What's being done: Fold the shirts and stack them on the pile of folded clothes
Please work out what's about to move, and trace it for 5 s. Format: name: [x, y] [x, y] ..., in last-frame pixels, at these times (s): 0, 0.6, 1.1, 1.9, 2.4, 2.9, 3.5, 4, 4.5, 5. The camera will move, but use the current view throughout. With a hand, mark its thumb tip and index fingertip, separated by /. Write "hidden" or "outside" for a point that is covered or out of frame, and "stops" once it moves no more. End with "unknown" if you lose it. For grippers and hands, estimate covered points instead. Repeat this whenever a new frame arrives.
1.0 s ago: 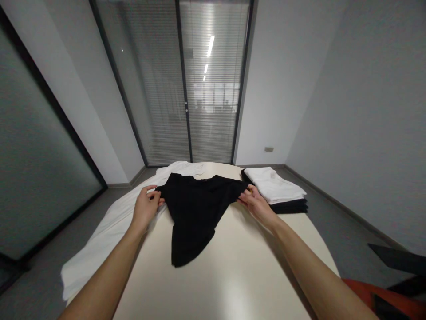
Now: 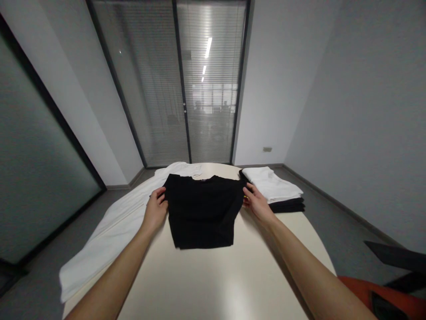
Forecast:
black T-shirt with white lettering and yellow print: [203, 212] [200, 212] [203, 207] [201, 205] [202, 196] [203, 196] [208, 193] stops
left hand: [167, 200]/[165, 188] [175, 210]/[167, 198] [171, 197]/[164, 189] unknown
right hand: [242, 188]/[242, 183] [229, 218]/[213, 205] [241, 210]/[236, 205] [239, 202]/[237, 202] [244, 190]/[247, 197] [244, 190]/[248, 195] [253, 184]/[255, 190] [258, 182]/[257, 186] [260, 182]/[258, 181] [259, 181]/[258, 180]

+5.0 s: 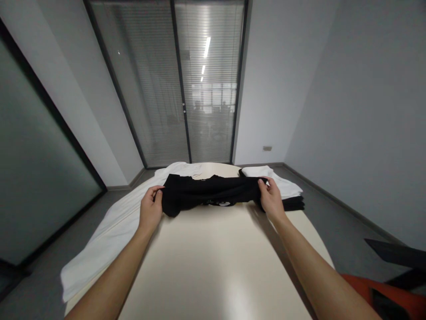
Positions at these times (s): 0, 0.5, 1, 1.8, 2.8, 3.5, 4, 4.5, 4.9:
black T-shirt with white lettering and yellow print: [210, 191] [205, 231] [206, 238] [206, 240] [205, 244] [206, 242] [203, 228] [202, 222] [202, 220]
left hand: [162, 190]/[164, 188] [179, 226]/[178, 238] [191, 241]/[198, 226] [191, 272]/[196, 266] [198, 287]/[213, 246] [208, 219]/[202, 210] [202, 205]/[199, 198] [207, 205]/[201, 194] [205, 193]/[200, 187]
right hand: [258, 180]/[258, 179] [246, 224]/[246, 230] [229, 227]/[227, 217] [224, 251]/[228, 253] [219, 248]/[208, 222] [224, 276]/[213, 248] [226, 188]/[225, 184] [217, 182]/[223, 179] [218, 180]/[222, 176]

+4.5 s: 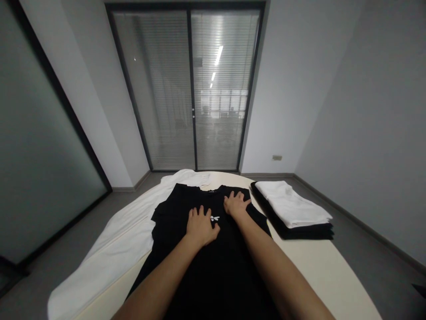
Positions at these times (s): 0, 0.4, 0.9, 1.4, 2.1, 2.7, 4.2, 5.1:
black T-shirt with white lettering and yellow print: [209, 244] [209, 240] [207, 238] [205, 236] [205, 241] [209, 249] [209, 253] [212, 250]
left hand: [216, 224]/[209, 210] [214, 210]/[208, 201] [181, 190]/[178, 188] [181, 182]/[178, 176] [163, 185]/[163, 186] [163, 194]/[161, 189] [174, 206]/[169, 188] [212, 230]/[210, 213]
right hand: [226, 196]/[233, 192] [228, 194]/[232, 189] [232, 191]/[235, 188] [231, 190]/[233, 181] [219, 192]/[219, 191] outside [190, 266]/[190, 263] [256, 199]/[254, 197]

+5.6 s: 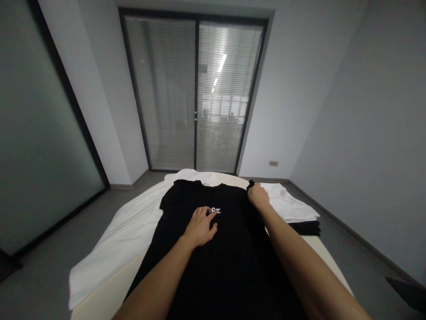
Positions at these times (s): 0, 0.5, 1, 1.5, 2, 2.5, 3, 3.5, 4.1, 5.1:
left hand: [216, 224]/[218, 212] [216, 225]/[218, 212] [218, 228]/[221, 215] [220, 230]/[226, 217] [221, 232]/[227, 222] [221, 230]/[227, 218] [226, 237]/[227, 219] [234, 250]/[237, 228] [233, 255]/[241, 234] [250, 277]/[262, 257]
right hand: [253, 189]/[256, 189] [239, 201]/[239, 198] [251, 210]/[248, 206] [248, 205]/[245, 199] [242, 197]/[241, 190] [241, 193]/[239, 187] [246, 205]/[249, 198] [267, 219]/[262, 215] [265, 216]/[260, 216] [262, 221]/[254, 210]

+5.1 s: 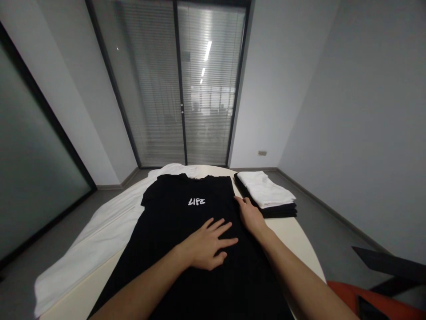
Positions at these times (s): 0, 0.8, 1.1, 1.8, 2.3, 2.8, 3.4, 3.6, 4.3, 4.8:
black T-shirt with white lettering and yellow print: [195, 236] [196, 237] [195, 237] [183, 239] [180, 239] [182, 238] [180, 237] [179, 238] [182, 239] [195, 246]
left hand: [227, 261]/[240, 241] outside [235, 263]/[237, 243] [217, 244]/[226, 241] outside/[253, 308] outside outside outside [243, 316]/[243, 312] outside
right hand: [243, 208]/[236, 198] [237, 205]/[235, 195] [238, 204]/[234, 198] [210, 205]/[209, 198] [211, 216]/[207, 211] [211, 211]/[204, 202] [206, 199]/[205, 196] [204, 204]/[200, 198] [220, 199]/[222, 202] [234, 206]/[233, 207]

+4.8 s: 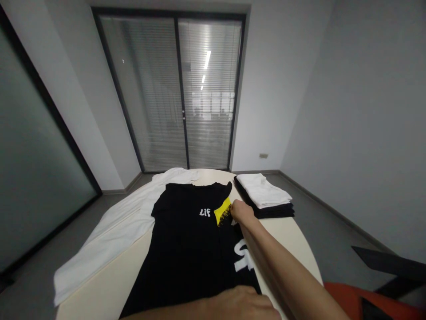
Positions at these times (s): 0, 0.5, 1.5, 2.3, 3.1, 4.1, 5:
black T-shirt with white lettering and yellow print: [196, 244] [198, 238] [198, 231] [198, 232] [199, 233] [199, 230] [194, 231]
left hand: outside [241, 271]/[243, 257] [235, 257]/[234, 239] [220, 234]/[217, 216] [222, 235]/[218, 216] [189, 209]/[187, 195] [159, 212]/[166, 205]
right hand: [233, 206]/[233, 208] [231, 193]/[232, 185] [221, 181]/[219, 177] [223, 183]/[223, 181] [224, 187]/[225, 186] [209, 180]/[209, 181] [187, 183]/[186, 187]

